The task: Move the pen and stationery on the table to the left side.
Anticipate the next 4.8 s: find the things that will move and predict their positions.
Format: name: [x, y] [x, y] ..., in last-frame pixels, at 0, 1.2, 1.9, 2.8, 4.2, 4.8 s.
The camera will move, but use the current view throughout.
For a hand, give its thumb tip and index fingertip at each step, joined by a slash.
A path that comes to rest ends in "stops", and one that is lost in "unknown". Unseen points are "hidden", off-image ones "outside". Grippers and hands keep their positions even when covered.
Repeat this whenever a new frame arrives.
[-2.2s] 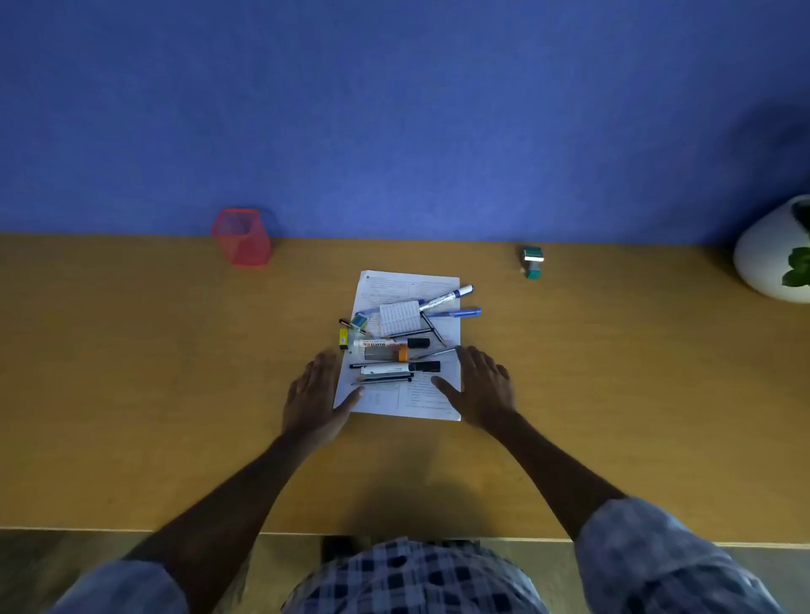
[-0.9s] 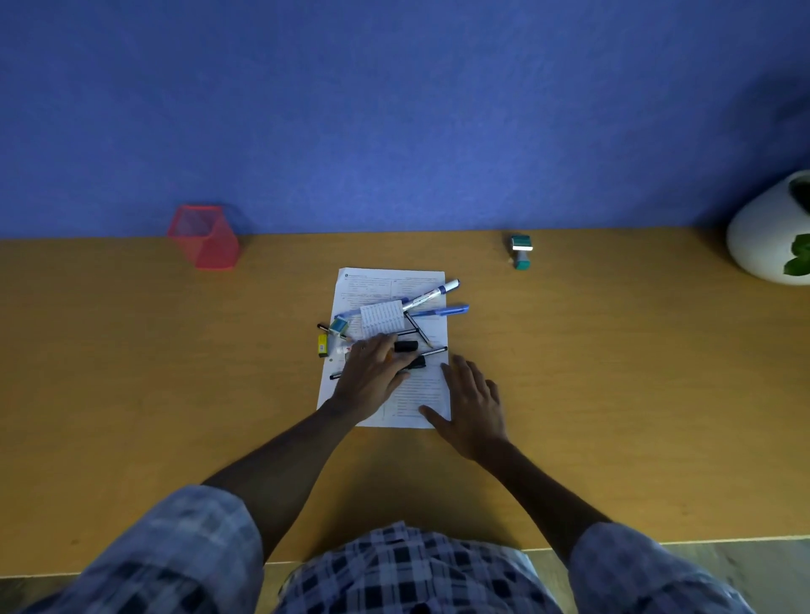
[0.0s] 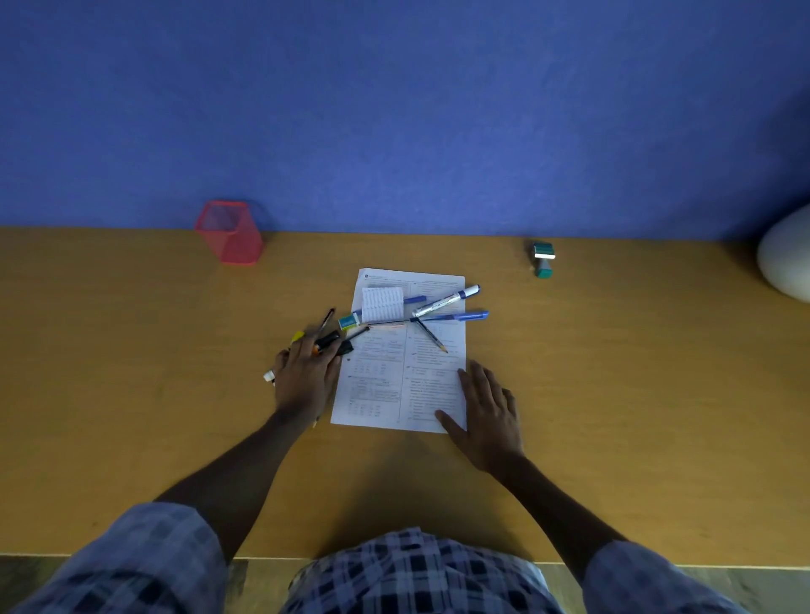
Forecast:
small lined notepad: [382, 303] [382, 303] [382, 303] hidden [238, 348] [254, 353]
small yellow eraser: [299, 337] [225, 336] [221, 327] stops
white marker with black cap: [319, 344] [249, 336] [226, 337] stops
white marker with black cap: [339, 349] [265, 351] [228, 373] stops
blue ballpoint pen: [408, 301] [408, 301] [408, 301] [397, 295] hidden [287, 321]
black and clear ballpoint pen: [325, 320] [316, 314] [316, 314] [316, 314] [272, 298] [271, 305]
thin black pen: [356, 334] [276, 337] hidden [266, 306] stops
left hand: [332, 362]/[333, 341] [281, 372]/[249, 343] [326, 337]/[317, 309] [396, 325]/[390, 310] [311, 332]/[296, 314] [424, 339]/[440, 312]

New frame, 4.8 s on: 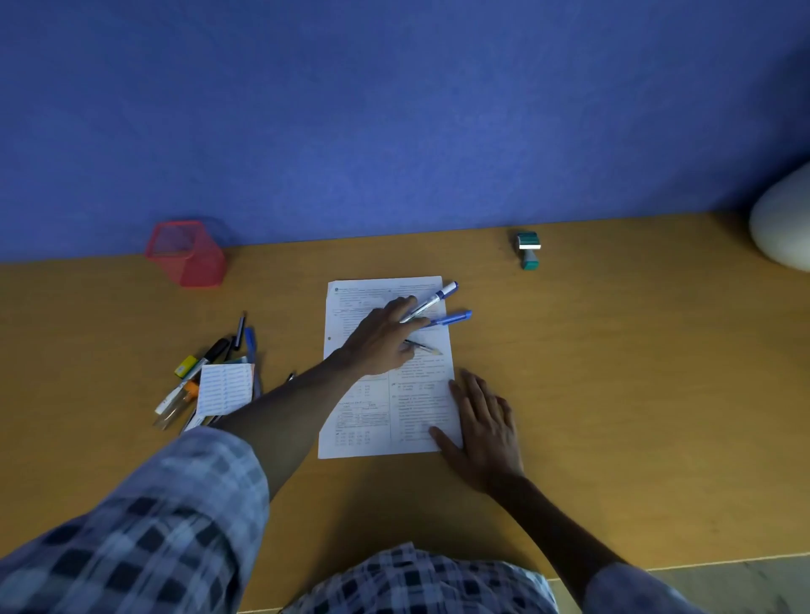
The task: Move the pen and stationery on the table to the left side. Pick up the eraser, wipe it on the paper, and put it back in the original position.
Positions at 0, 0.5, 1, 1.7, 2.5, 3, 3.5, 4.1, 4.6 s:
small lined notepad: [225, 389] [225, 389] [225, 389] [225, 389] [195, 388] stops
white marker with blue cap: [430, 301] [443, 296] [418, 308] [297, 353] [251, 363] [244, 395] stops
blue ballpoint pen: [449, 319] [451, 312] [426, 314] [308, 357] [260, 374] [255, 396] stops
black and clear ballpoint pen: [424, 347] [422, 337] [421, 328] [307, 372] [260, 386] [259, 402] stops
left hand: [409, 351]/[424, 320] [434, 332]/[443, 302] [412, 342]/[414, 318] [302, 384]/[294, 366] [257, 396]/[238, 380] [341, 371]/[330, 340] [352, 369]/[340, 336] stops
right hand: [434, 424]/[456, 378] [434, 423]/[456, 379] [434, 424]/[457, 378] [434, 425]/[458, 379] [436, 427]/[458, 380] [441, 423]/[456, 379] [479, 362]/[500, 327] [526, 266]/[547, 257] [533, 249]/[539, 252]

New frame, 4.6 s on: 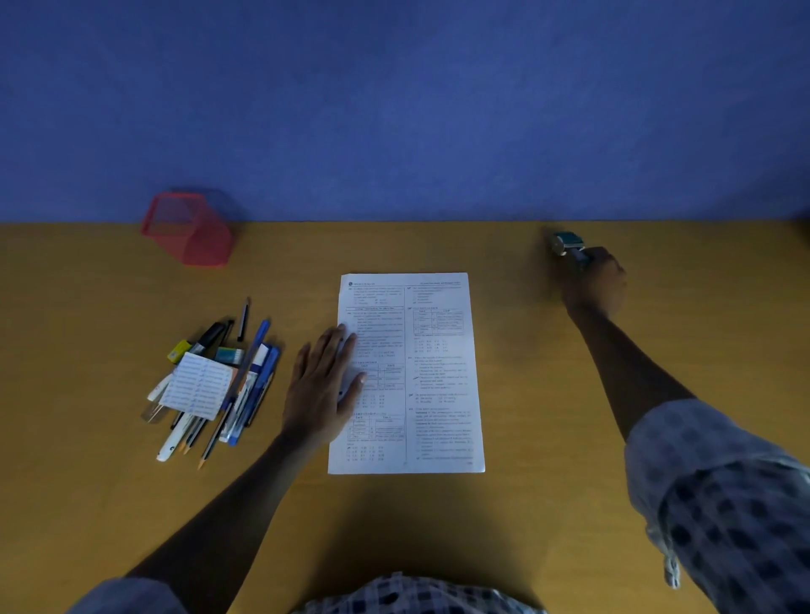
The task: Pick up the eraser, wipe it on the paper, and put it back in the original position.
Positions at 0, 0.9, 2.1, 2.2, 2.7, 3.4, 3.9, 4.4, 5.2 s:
green and grey stamp-style eraser: [572, 248] [647, 303] [451, 470] [445, 475] [436, 475] [433, 476] [481, 462] [594, 437] [563, 326]
right hand: [577, 253]/[582, 256] [617, 306]/[618, 306] [462, 453]/[469, 460] [452, 460]/[461, 466] [441, 464]/[448, 471] [447, 473]/[447, 479] [500, 441]/[492, 454] [602, 425]/[596, 438] [593, 329]/[574, 329]

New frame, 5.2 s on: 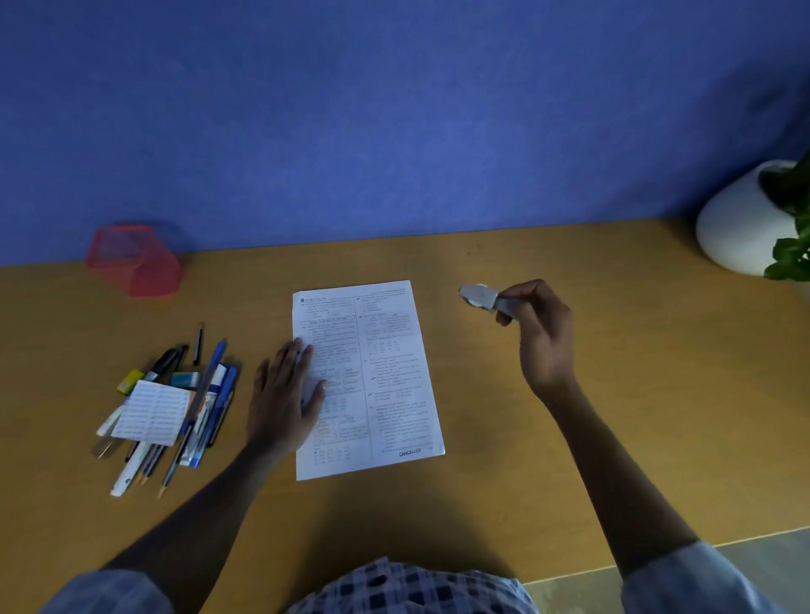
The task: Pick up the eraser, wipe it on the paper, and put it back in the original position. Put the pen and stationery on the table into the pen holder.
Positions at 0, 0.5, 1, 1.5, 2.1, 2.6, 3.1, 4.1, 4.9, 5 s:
green and grey stamp-style eraser: [489, 300] [494, 264] [490, 257] stops
blue ballpoint pen: [215, 415] [215, 415] [215, 415] [215, 415] [215, 415] [215, 415] [215, 415] [210, 402] [65, 214] [67, 221]
blue ballpoint pen: [206, 381] [206, 381] [206, 381] [206, 381] [206, 381] [206, 381] [206, 381] [214, 347] [25, 205] [41, 214]
left hand: [321, 381]/[306, 347] [321, 381]/[307, 348] [320, 381]/[306, 348] [320, 381]/[306, 346] [304, 380]/[291, 354] [215, 400]/[207, 377] [197, 374]/[190, 387] [208, 348]/[207, 335] [17, 201]/outside [29, 207]/[15, 186]
right hand: [513, 302]/[499, 304] [491, 274]/[503, 268] [486, 268]/[497, 262] [484, 262]/[501, 254] [432, 315]/[443, 297] [330, 359]/[336, 341] [246, 381]/[255, 375] [217, 352]/[231, 344] [121, 202]/[129, 187] [116, 206]/[121, 194]

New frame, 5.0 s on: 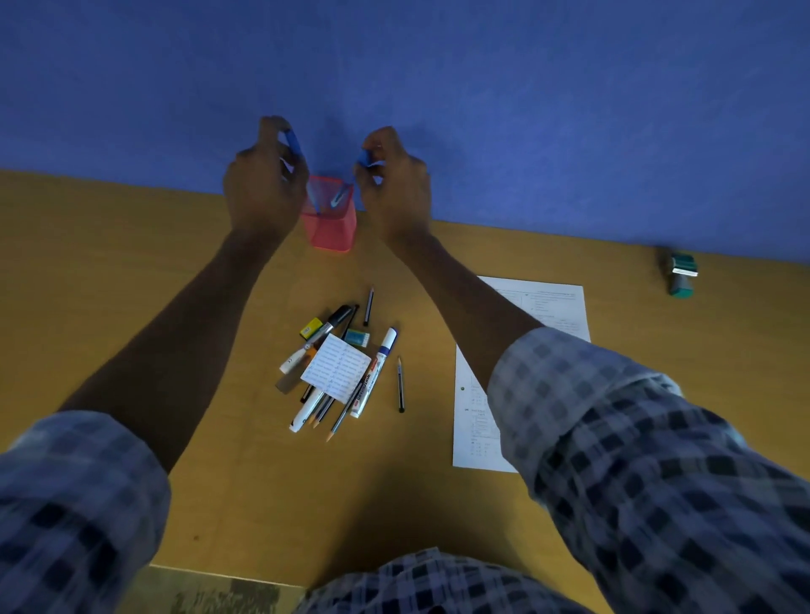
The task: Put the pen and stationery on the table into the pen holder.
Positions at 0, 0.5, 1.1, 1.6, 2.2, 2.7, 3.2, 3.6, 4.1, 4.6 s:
small yellow eraser: [310, 328] [310, 328] [310, 328] [310, 328] [310, 328] [310, 328] [307, 325] [305, 323] [273, 215] [309, 199]
white marker with black cap: [315, 339] [315, 339] [335, 314] [308, 287] [302, 168] [329, 213] stops
blue ballpoint pen: [353, 178] [339, 209] stops
black and clear ballpoint pen: [370, 305] [370, 305] [368, 299] [370, 267] [348, 181] hidden hidden hidden hidden hidden
thin black pen: [349, 322] [349, 322] [349, 322] [349, 322] [349, 322] [349, 322] [349, 322] [348, 320] [354, 208] [352, 183]
left hand: [295, 155]/[285, 132] [314, 200]/[289, 177] [344, 311]/[337, 316] [318, 246]/[320, 240] [296, 140]/[301, 130] [312, 188]/[297, 164] [319, 309]/[309, 295] [316, 321]/[311, 313] [289, 209]/[290, 210] [312, 192]/[310, 189]
right hand: [364, 166]/[372, 155] [354, 202]/[367, 189] [366, 298]/[372, 292] [371, 258]/[373, 241] [360, 172]/[362, 160] [357, 194]/[360, 192] [352, 291]/[364, 289] [348, 308]/[357, 300] [369, 197]/[380, 187] [363, 166]/[368, 158]

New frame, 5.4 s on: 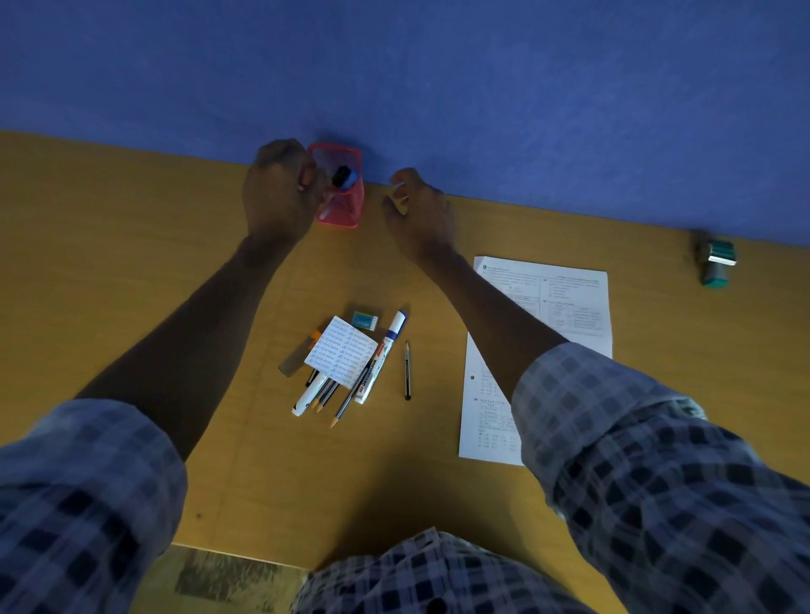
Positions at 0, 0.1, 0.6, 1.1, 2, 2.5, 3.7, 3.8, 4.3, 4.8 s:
small lined notepad: [342, 352] [342, 352] [342, 352] [342, 352] [342, 352] [342, 352] [348, 364] [349, 362] [356, 278] [351, 124]
small teal and white eraser: [364, 320] [364, 320] [363, 320] [349, 281] [322, 161] hidden hidden hidden hidden hidden
glue bottle with orange cap: [299, 354] [299, 354] [299, 354] [299, 354] [299, 354] [299, 354] [318, 339] [317, 338] [291, 265] [302, 141]
white marker with blue cap: [381, 357] [381, 357] [381, 357] [387, 322] [364, 144] [349, 167] [349, 167] [349, 167] [349, 167] hidden
left hand: [314, 169]/[306, 179] [309, 175]/[302, 178] [370, 331]/[373, 313] [358, 277]/[359, 262] [325, 170]/[327, 155] [326, 192]/[314, 187] [322, 349]/[325, 326] [321, 348]/[324, 328] [299, 254]/[295, 239] [297, 128]/[301, 123]
right hand: [389, 194]/[397, 183] [391, 213]/[397, 206] [383, 314]/[407, 304] [392, 284]/[402, 277] [377, 128]/[390, 123] [385, 204]/[389, 198] [349, 365]/[364, 342] [351, 362]/[366, 341] [369, 272]/[368, 254] [370, 123]/[365, 93]

